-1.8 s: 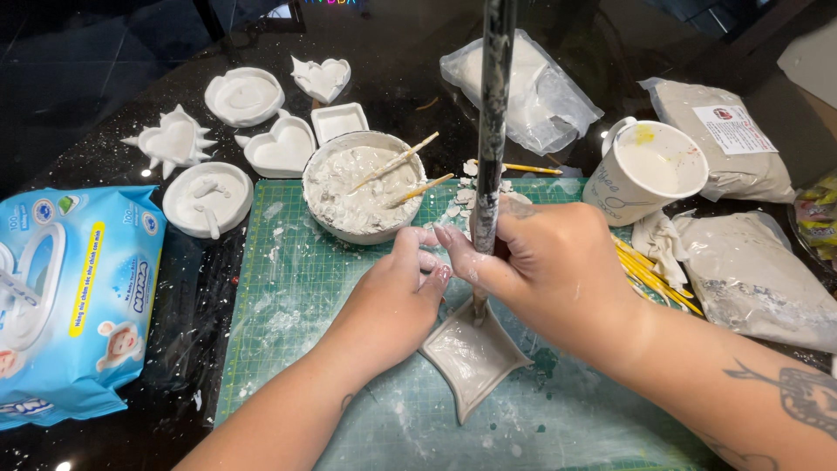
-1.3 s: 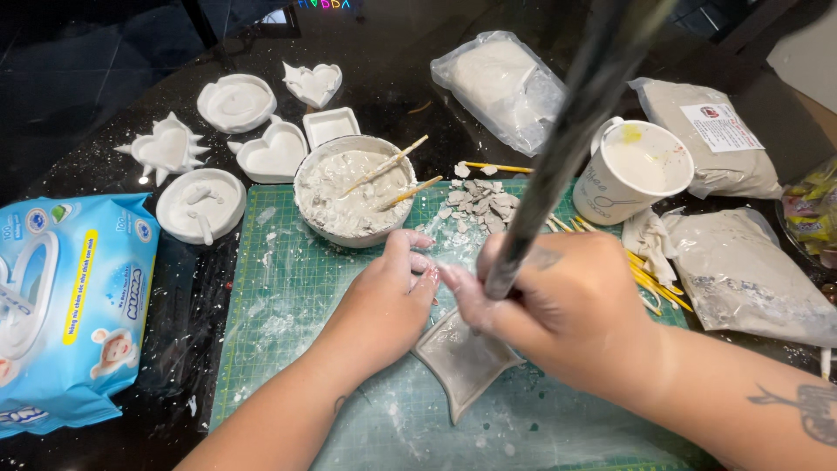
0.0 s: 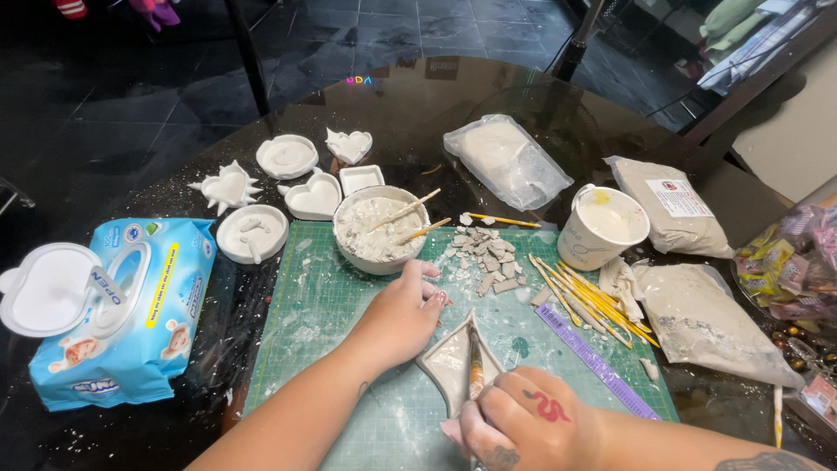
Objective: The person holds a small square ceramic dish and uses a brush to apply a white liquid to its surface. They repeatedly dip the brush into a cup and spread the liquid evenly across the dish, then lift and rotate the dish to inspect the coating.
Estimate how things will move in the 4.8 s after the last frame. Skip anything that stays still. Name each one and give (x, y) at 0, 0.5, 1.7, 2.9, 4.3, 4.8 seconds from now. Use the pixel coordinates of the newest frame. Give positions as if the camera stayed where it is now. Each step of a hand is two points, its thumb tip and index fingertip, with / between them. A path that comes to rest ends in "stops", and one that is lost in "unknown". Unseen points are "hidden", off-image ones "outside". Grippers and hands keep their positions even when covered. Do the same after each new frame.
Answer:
long black paint-spattered paintbrush: (477, 451) (468, 411) (464, 401) (495, 211) (459, 218) (488, 233)
right hand: (448, 428)/(473, 414) (424, 434)/(462, 422) (441, 418)/(466, 431) (465, 252)/(490, 283) (445, 274)/(481, 291) (456, 289)/(489, 304)

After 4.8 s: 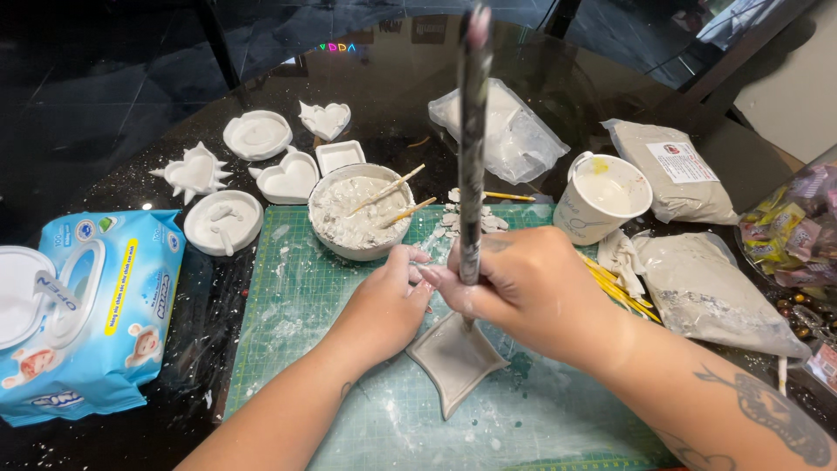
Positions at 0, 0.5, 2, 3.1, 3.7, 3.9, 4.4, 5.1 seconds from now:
long black paint-spattered paintbrush: (471, 216) (460, 252) (322, 302) (311, 289) (336, 270) (346, 257) (309, 315) (625, 225)
left hand: (425, 281)/(426, 263) (430, 281)/(429, 265) (440, 299)/(421, 264) (450, 315)/(426, 269) (436, 290)/(416, 282) (449, 302)/(433, 264) (425, 277)/(420, 265) (421, 279)/(433, 268)
right hand: (437, 281)/(474, 295) (450, 327)/(481, 328) (402, 356)/(412, 347) (382, 345)/(409, 331) (402, 341)/(417, 322) (423, 343)/(438, 324) (394, 362)/(401, 353) (551, 261)/(550, 285)

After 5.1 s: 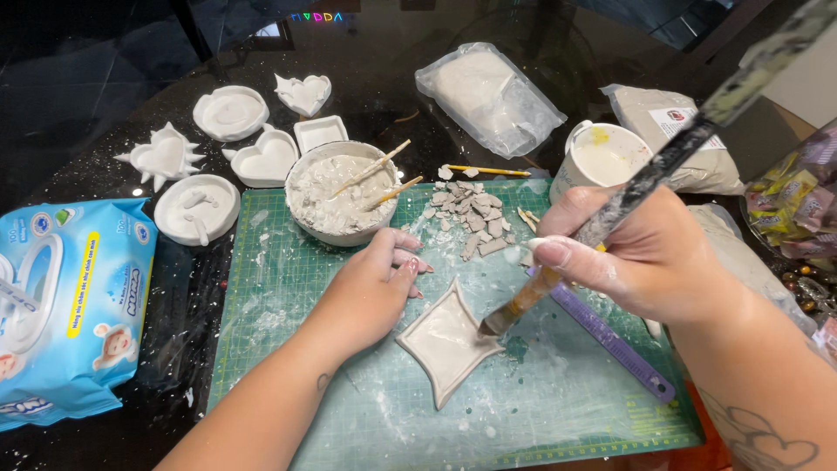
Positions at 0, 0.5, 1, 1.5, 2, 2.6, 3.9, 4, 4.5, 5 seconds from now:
long black paint-spattered paintbrush: (625, 203) (625, 294) (597, 364) (607, 354) (619, 345) (609, 392) (621, 365) (608, 372) (603, 348) (616, 326)
right hand: (542, 247)/(541, 271) (524, 335)/(520, 330) (470, 369)/(480, 357) (486, 364)/(494, 354) (509, 357)/(514, 350) (511, 373)/(511, 360) (518, 360)/(521, 349) (493, 365)/(505, 352) (503, 333)/(518, 328) (518, 318)/(526, 320)

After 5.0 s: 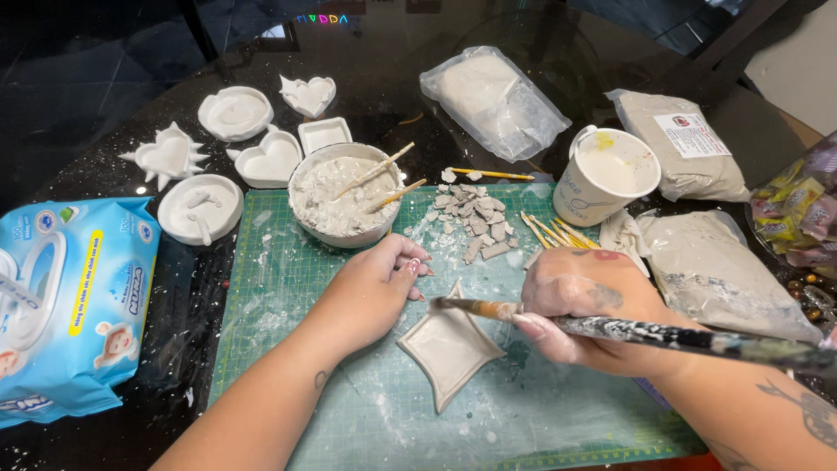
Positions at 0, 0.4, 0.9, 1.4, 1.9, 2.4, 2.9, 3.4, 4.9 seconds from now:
long black paint-spattered paintbrush: (621, 331) (626, 250) (608, 267) (613, 258) (627, 250) (624, 262) (621, 257) (512, 210) (458, 220)
right hand: (521, 322)/(530, 323) (527, 259)/(534, 277) (490, 287)/(497, 301) (492, 282)/(502, 293) (537, 308)/(545, 321) (521, 323)/(525, 336) (519, 322)/(523, 339) (444, 293)/(487, 324) (432, 246)/(447, 269)

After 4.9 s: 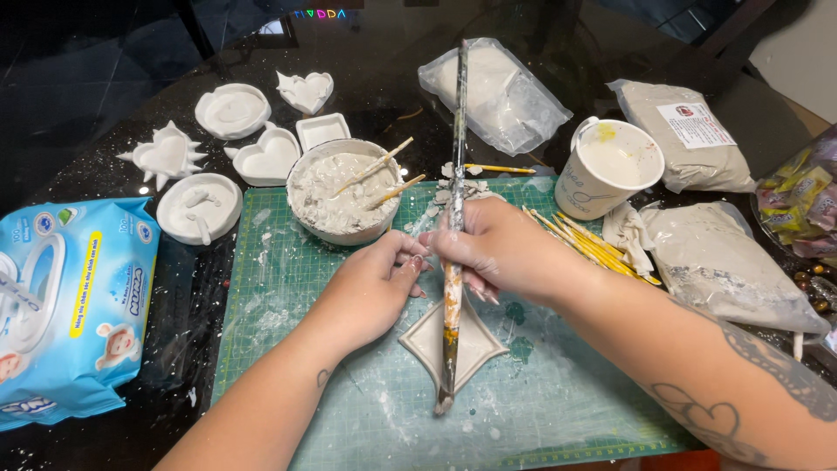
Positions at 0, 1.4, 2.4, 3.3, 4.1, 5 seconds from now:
long black paint-spattered paintbrush: (456, 216) (618, 235) (656, 264) (648, 215) (647, 215) (559, 238)
right hand: (431, 243)/(447, 266) (547, 297)/(538, 302) (551, 306)/(557, 323) (564, 255)/(568, 289) (574, 255)/(578, 295) (479, 319)/(534, 325)

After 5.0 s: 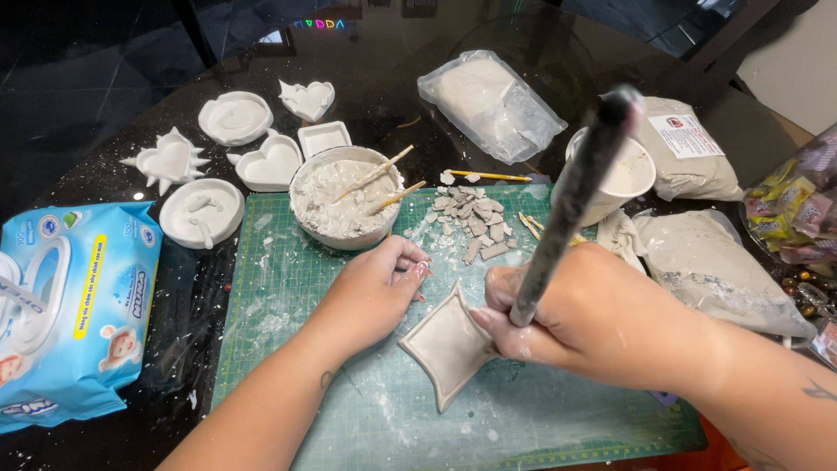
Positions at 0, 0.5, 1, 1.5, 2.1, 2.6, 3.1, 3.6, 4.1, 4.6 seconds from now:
long black paint-spattered paintbrush: (556, 242) (598, 199) (723, 71) outside (464, 234) (470, 227) (380, 288) (597, 205) (658, 277) (665, 312)
right hand: (480, 321)/(533, 326) (515, 264)/(521, 313) (676, 81)/(682, 103) (832, 40)/(827, 82) (454, 325)/(497, 321) (454, 324)/(484, 319) (452, 358)/(451, 328) (526, 263)/(562, 298) (568, 288)/(560, 294) (567, 320)/(585, 332)

